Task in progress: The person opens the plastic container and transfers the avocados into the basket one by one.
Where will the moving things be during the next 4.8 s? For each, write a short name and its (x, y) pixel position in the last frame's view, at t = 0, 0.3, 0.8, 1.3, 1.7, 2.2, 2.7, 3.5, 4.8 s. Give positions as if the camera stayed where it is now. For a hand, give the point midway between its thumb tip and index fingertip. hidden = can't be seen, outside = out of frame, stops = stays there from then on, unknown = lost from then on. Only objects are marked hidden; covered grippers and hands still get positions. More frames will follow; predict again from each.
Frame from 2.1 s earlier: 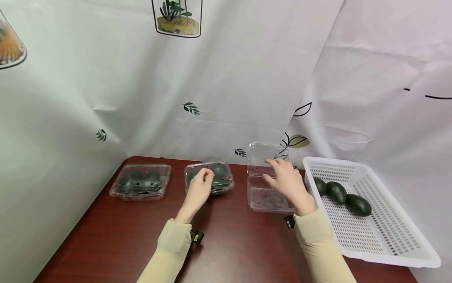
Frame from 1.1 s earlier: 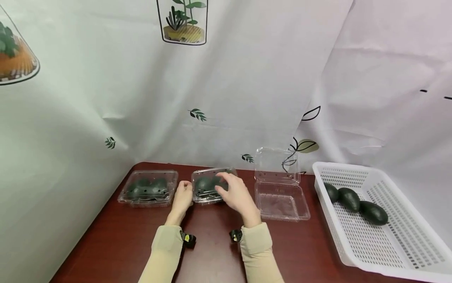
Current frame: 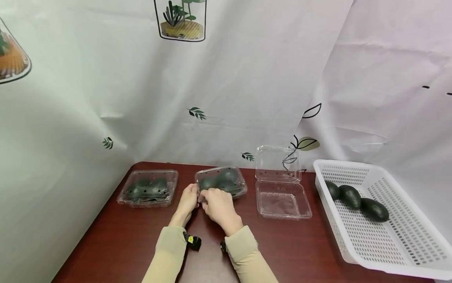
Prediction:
right hand: (198, 204) (197, 203) (199, 200) (199, 199) (199, 199) (198, 199) (196, 196) (222, 197) (231, 176)

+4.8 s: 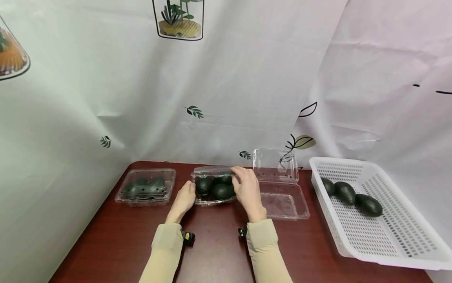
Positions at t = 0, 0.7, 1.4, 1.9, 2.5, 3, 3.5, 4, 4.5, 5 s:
right hand: (229, 174) (234, 156) (237, 144) (232, 151) (212, 172) (205, 185) (200, 190) (199, 191) (199, 190) (203, 185)

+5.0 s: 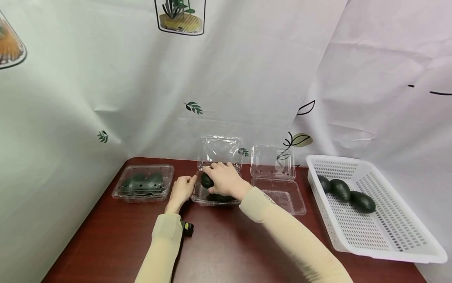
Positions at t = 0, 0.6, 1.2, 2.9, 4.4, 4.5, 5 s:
dark green avocado: (209, 179) (243, 160) (286, 158) hidden (344, 215) stops
right hand: (202, 182) (236, 162) (281, 159) unknown

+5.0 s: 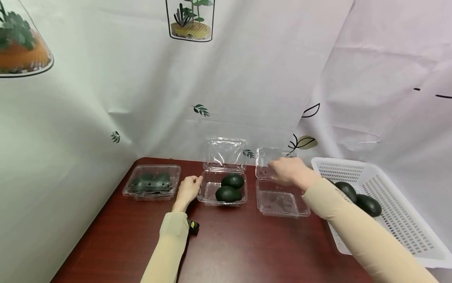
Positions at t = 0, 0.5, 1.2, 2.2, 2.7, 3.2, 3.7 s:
dark green avocado: (229, 194) (229, 194) (219, 193) (212, 190) (219, 180) (253, 162) (312, 154)
right hand: (269, 175) (231, 188) (215, 192) (204, 189) (210, 180) (247, 162) (306, 154)

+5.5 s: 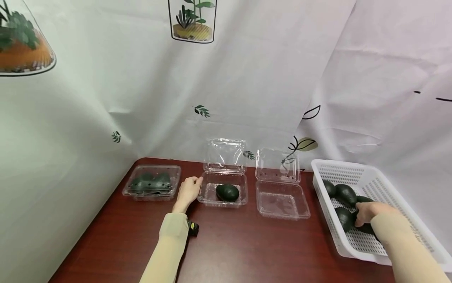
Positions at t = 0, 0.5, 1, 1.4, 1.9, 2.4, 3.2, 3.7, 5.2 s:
dark green avocado: (227, 193) (227, 193) (227, 193) (227, 193) (227, 193) (227, 193) (226, 190) (227, 190) (302, 164)

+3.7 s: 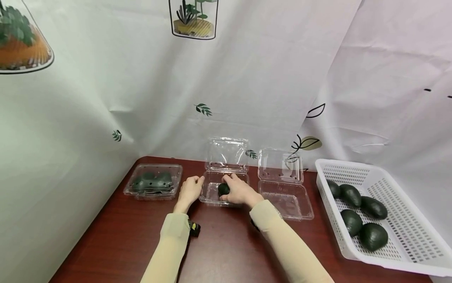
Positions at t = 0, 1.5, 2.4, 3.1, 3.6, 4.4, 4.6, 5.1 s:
dark green avocado: (228, 191) (303, 165) (345, 189) (344, 200) (344, 202) (349, 207) stops
right hand: (217, 192) (296, 164) (340, 189) (335, 204) (335, 203) (339, 187) (333, 182) (299, 178)

